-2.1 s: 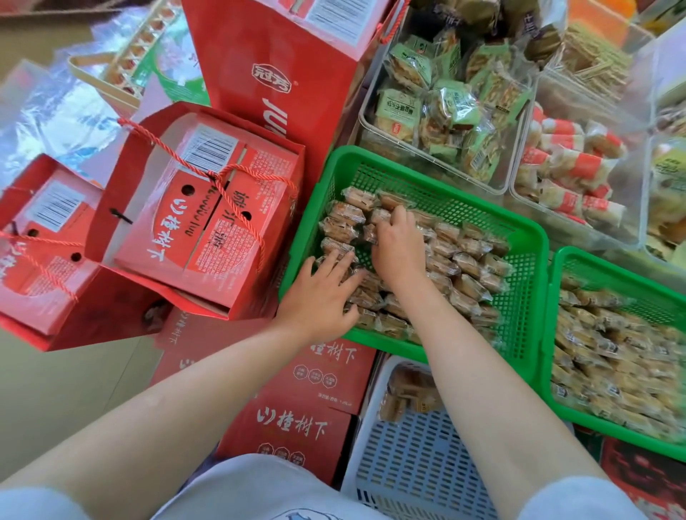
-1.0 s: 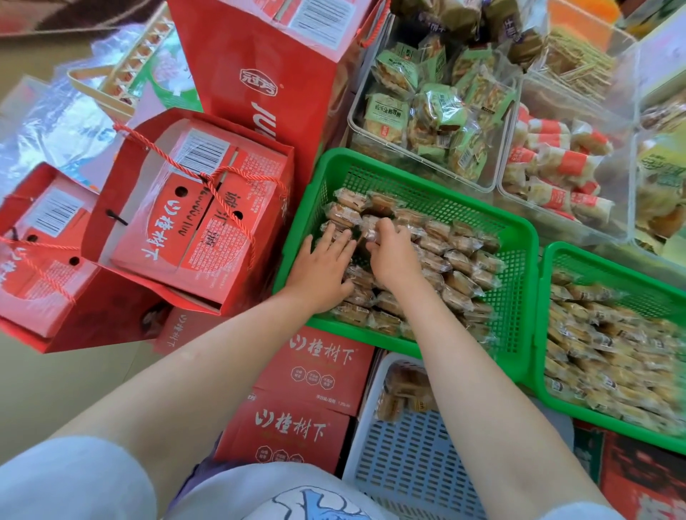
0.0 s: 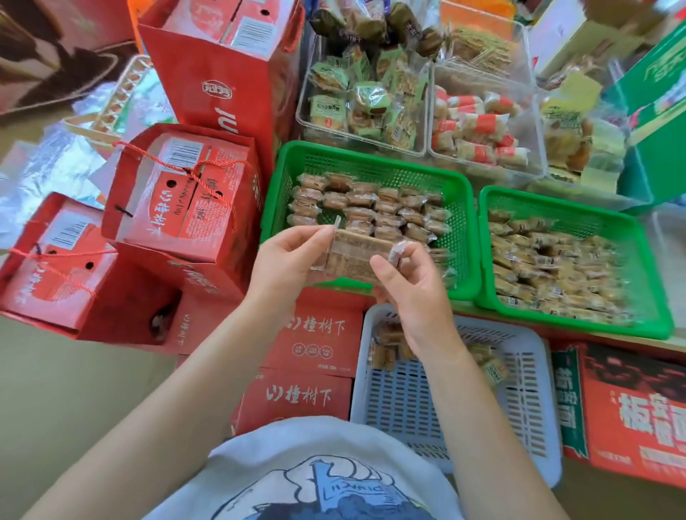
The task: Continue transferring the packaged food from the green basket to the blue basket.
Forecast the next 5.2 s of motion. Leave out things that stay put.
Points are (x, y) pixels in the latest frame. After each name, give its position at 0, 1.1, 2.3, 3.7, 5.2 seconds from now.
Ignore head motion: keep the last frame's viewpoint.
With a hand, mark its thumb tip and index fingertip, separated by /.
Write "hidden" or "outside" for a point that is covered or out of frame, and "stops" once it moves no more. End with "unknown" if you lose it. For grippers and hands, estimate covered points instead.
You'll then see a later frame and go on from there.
clear-wrapped brown cracker packet: (357, 255) (370, 300) (353, 186) hidden hidden
clear-wrapped brown cracker packet: hidden hidden hidden (332, 192) (357, 264)
left hand: (330, 229)/(335, 235) (313, 272)/(324, 293) (308, 210)/(315, 192) (335, 230)/(331, 209) (316, 255)/(325, 262)
right hand: (371, 255)/(386, 268) (426, 283)/(407, 304) (359, 196)/(366, 183) (344, 191)/(345, 184) (398, 253)/(386, 265)

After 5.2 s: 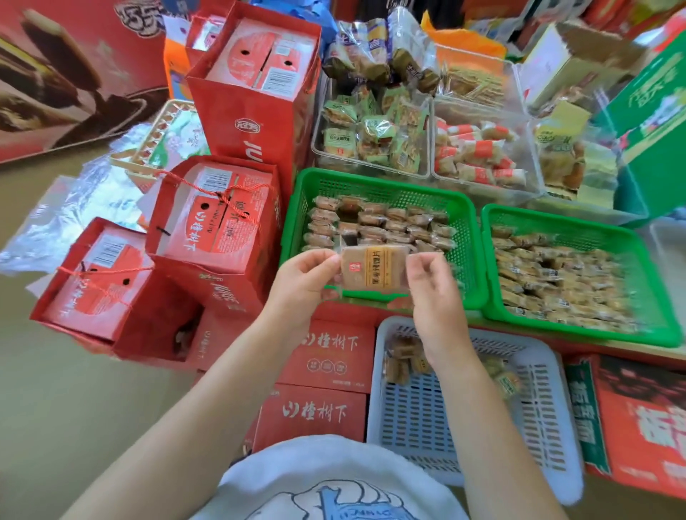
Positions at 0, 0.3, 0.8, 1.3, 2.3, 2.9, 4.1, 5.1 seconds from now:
clear-wrapped brown cracker packet: (373, 268) (381, 284) (379, 279) (374, 272) (354, 203) hidden hidden hidden
clear-wrapped brown cracker packet: hidden hidden hidden hidden hidden hidden (344, 202) (381, 199)
left hand: (336, 262)/(343, 268) (334, 275)/(338, 286) (331, 270)/(335, 276) (375, 287)/(370, 258) (341, 236)/(342, 216) (344, 244)/(351, 226) (341, 241)/(349, 232) (351, 197)/(362, 201)
right hand: (409, 256)/(399, 267) (428, 278)/(421, 289) (429, 273)/(426, 285) (410, 267)/(415, 268) (360, 202)/(366, 196) (350, 211)/(345, 209) (355, 202)/(351, 195) (395, 200)/(395, 203)

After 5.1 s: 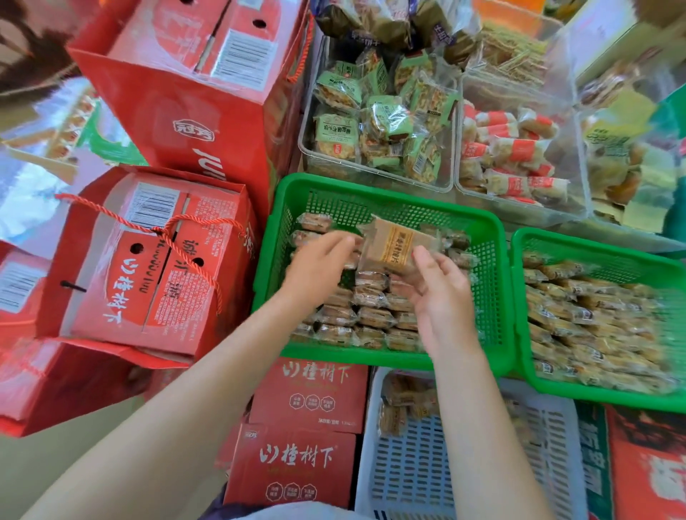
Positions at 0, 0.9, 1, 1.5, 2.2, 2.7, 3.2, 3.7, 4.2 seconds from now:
clear-wrapped brown cracker packet: (394, 247) (430, 452) (439, 469) (434, 447) (388, 280) (371, 206) (342, 224) hidden hidden
left hand: (353, 239)/(367, 241) (357, 409)/(360, 447) (365, 420)/(367, 461) (409, 461)/(401, 388) (344, 245)/(373, 246) (322, 244)/(318, 214) (326, 266)/(319, 233) (326, 264)/(318, 230) (327, 266)/(311, 233)
right hand: (416, 252)/(414, 253) (512, 441)/(494, 462) (524, 452)/(510, 479) (491, 415)/(484, 438) (459, 279)/(419, 263) (382, 210)/(383, 205) (337, 225)/(355, 219) (352, 225)/(351, 224) (328, 225)/(325, 211)

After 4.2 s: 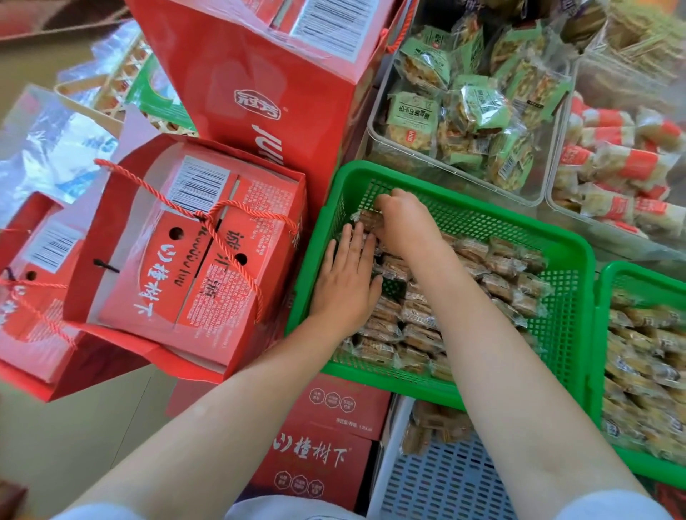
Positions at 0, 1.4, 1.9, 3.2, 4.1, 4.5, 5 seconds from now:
clear-wrapped brown cracker packet: (371, 221) (464, 464) outside outside outside outside (409, 327)
left hand: (377, 272)/(364, 231) (411, 426)/(416, 400) outside unknown
right hand: (385, 224)/(384, 206) (545, 486)/(499, 430) outside unknown

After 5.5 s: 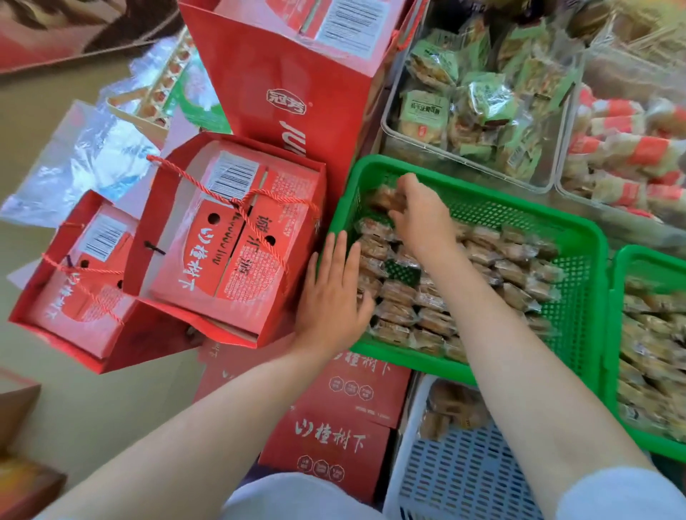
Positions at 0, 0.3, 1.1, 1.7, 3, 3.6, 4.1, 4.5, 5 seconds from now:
clear-wrapped brown cracker packet: (374, 228) (374, 228) (372, 226) (382, 220) outside outside (412, 515) outside outside
left hand: (364, 291)/(349, 244) (364, 291)/(349, 246) (363, 292)/(360, 255) (363, 293)/(359, 254) outside outside outside/(416, 437) outside/(409, 490) (441, 501)/(463, 494)
right hand: (394, 212)/(401, 193) (395, 207)/(387, 196) (379, 235)/(390, 222) (407, 214)/(405, 216) outside outside outside outside outside

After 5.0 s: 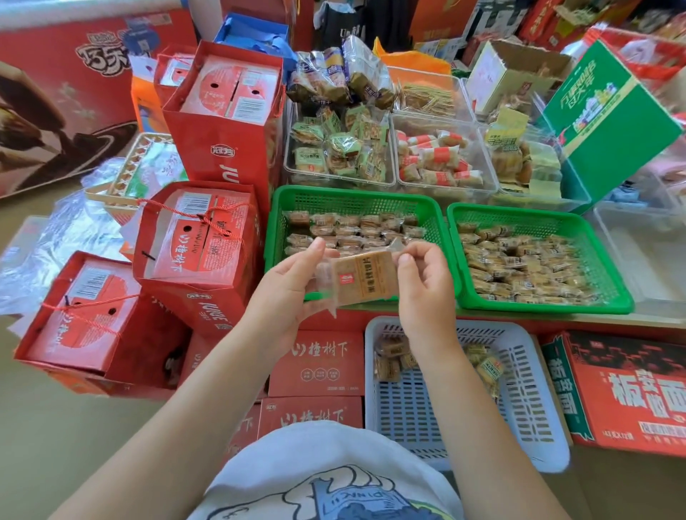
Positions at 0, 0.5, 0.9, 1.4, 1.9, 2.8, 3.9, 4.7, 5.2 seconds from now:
clear-wrapped brown cracker packet: (361, 278) (362, 260) (342, 229) (298, 220) (297, 226) stops
clear-wrapped brown cracker packet: (299, 240) (299, 240) (299, 240) (299, 240) (299, 240) (324, 200) (343, 284) (355, 274) (343, 288)
left hand: (321, 240)/(340, 256) (322, 234)/(332, 253) (295, 236)/(290, 243) (296, 264)/(283, 240) (301, 265)/(295, 254) (290, 221)/(305, 235) (296, 258)/(308, 270) (305, 245)/(314, 265) (302, 272)/(310, 283)
right hand: (404, 253)/(397, 254) (398, 242)/(390, 246) (350, 227)/(356, 222) (312, 228)/(305, 219) (308, 238)/(312, 235) (351, 202)/(343, 202) (383, 270)/(377, 278) (404, 246)/(391, 267) (390, 256)/(381, 275)

